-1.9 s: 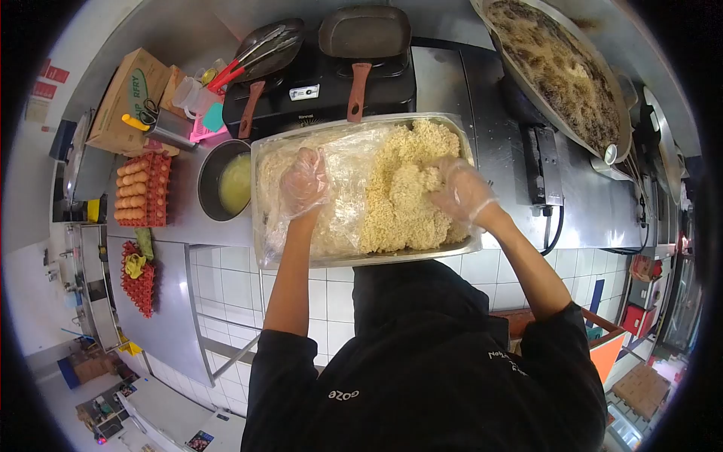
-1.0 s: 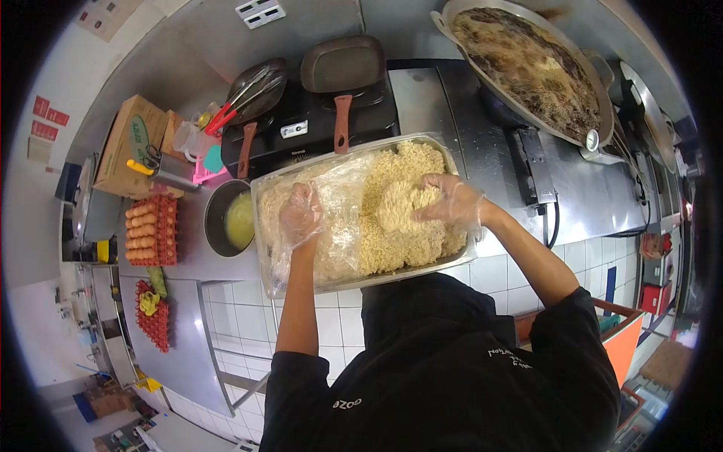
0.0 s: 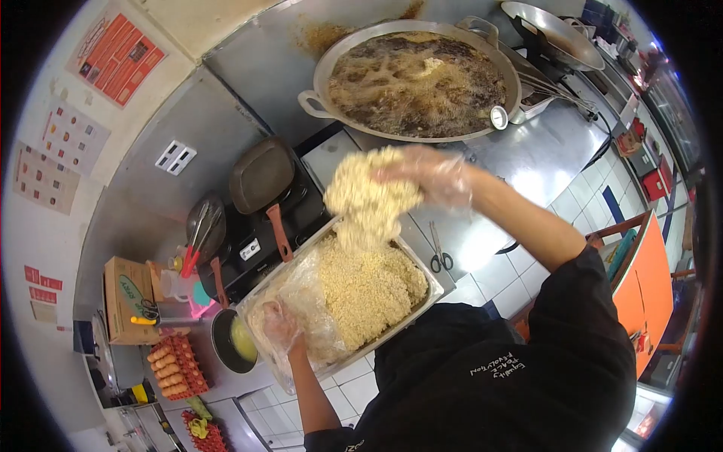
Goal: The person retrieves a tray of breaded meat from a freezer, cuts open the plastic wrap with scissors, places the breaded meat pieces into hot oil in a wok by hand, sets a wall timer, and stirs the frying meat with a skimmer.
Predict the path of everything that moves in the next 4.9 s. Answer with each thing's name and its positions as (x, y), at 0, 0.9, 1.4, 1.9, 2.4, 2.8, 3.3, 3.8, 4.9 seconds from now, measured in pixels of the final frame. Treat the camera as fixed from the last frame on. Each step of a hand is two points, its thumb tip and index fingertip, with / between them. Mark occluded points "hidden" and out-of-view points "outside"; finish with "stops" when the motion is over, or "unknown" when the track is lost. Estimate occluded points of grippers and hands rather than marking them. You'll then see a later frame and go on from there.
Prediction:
breaded meat piece: (368, 194) (476, 81) (476, 81) (476, 81) (476, 81) (476, 81) (476, 81) (476, 81) hidden
breaded meat piece: hidden hidden hidden hidden (370, 284) (351, 283) (361, 284) (360, 291) (369, 49)
right hand: (374, 175)/(371, 172) (474, 59)/(470, 47) (375, 280)/(377, 267) (377, 302)/(380, 285) (374, 296)/(372, 265) (358, 280)/(345, 258) (348, 277)/(353, 262) (367, 291)/(379, 271) (366, 42)/(380, 38)

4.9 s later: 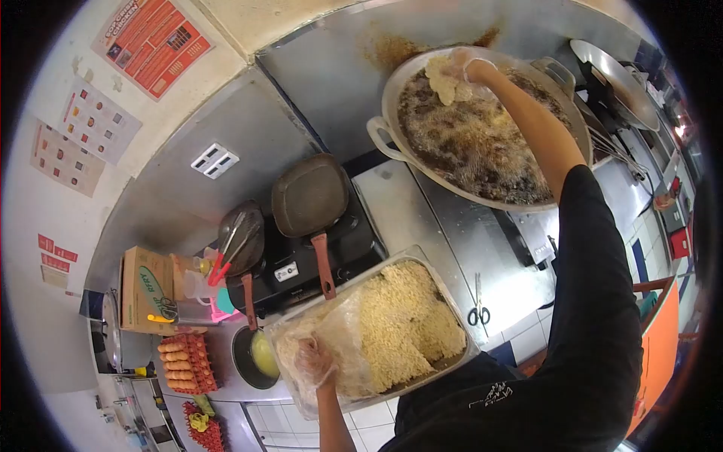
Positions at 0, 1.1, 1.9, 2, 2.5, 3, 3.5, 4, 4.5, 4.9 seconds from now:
left hand: (317, 336)/(314, 348) (260, 282)/(238, 264) (230, 178)/(212, 163) (228, 177)/(210, 162) (229, 176)/(210, 161) (229, 175)/(210, 160) (227, 180)/(208, 167) (222, 178)/(210, 168) (217, 196)/(202, 180) (354, 384)/(349, 350)
right hand: (445, 71)/(460, 68) (420, 316)/(418, 316) (406, 365)/(406, 361) (403, 367)/(404, 363) (402, 372)/(401, 368) (395, 377)/(394, 372) (398, 379)/(395, 374) (392, 380)/(390, 377) (384, 375)/(385, 368) (357, 346)/(341, 325)

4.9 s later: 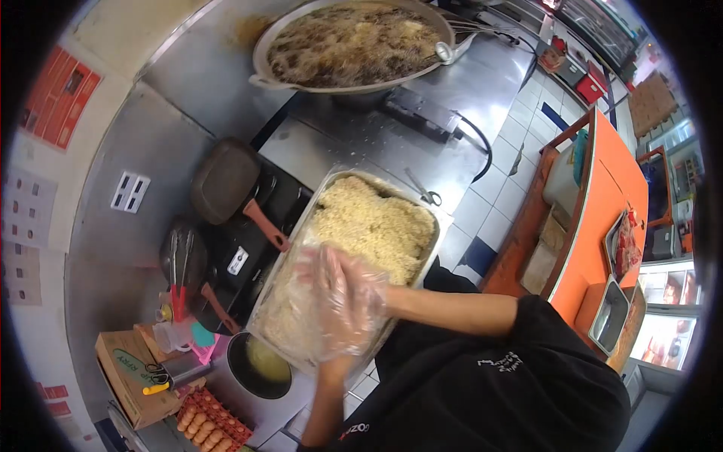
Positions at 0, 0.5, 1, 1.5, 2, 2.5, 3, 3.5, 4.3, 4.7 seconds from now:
long-handled mesh skimmer: hidden hidden (422, 11) (422, 11) (422, 11) (418, 7) outside (433, 35) (392, 34) (386, 8)
left hand: (352, 286)/(324, 248) (385, 257)/(349, 251) (421, 243)/(389, 240) (423, 243)/(391, 241) (393, 250)/(366, 262) (397, 237)/(373, 254) stops
right hand: (331, 249)/(306, 250) (429, 156)/(413, 160) (456, 133)/(455, 140) (457, 132)/(456, 139) (498, 37)/(495, 35) (506, 32)/(504, 32) outside outside (473, 1)/(459, 0) outside

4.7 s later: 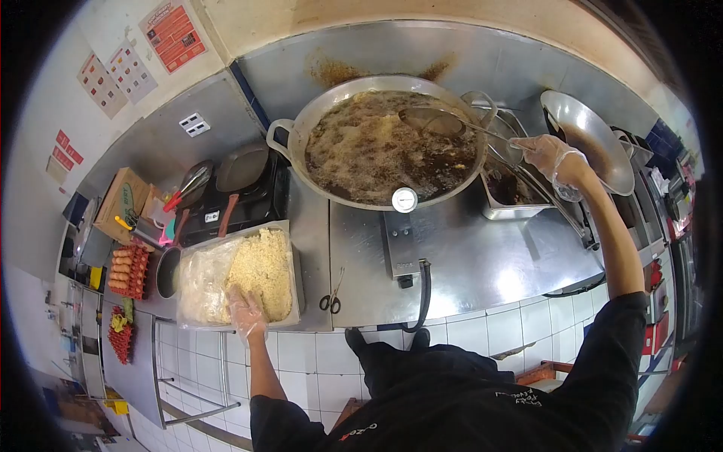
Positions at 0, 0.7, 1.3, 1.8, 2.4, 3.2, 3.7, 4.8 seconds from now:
metal tray of breaded meat: (237, 277) (237, 277) (237, 277) (237, 277) (237, 277) (237, 277) (237, 277) (228, 288)
long-handled mesh skimmer: (435, 122) (411, 94) (399, 122) (440, 97) (524, 157) (500, 150) (501, 147) hidden
right hand: (532, 156)/(517, 142) (489, 141)/(478, 126) (497, 155)/(482, 139) (512, 178)/(499, 167) (540, 216)/(536, 221) (537, 218)/(531, 221) (559, 234)/(553, 246) (270, 261)/(282, 260)

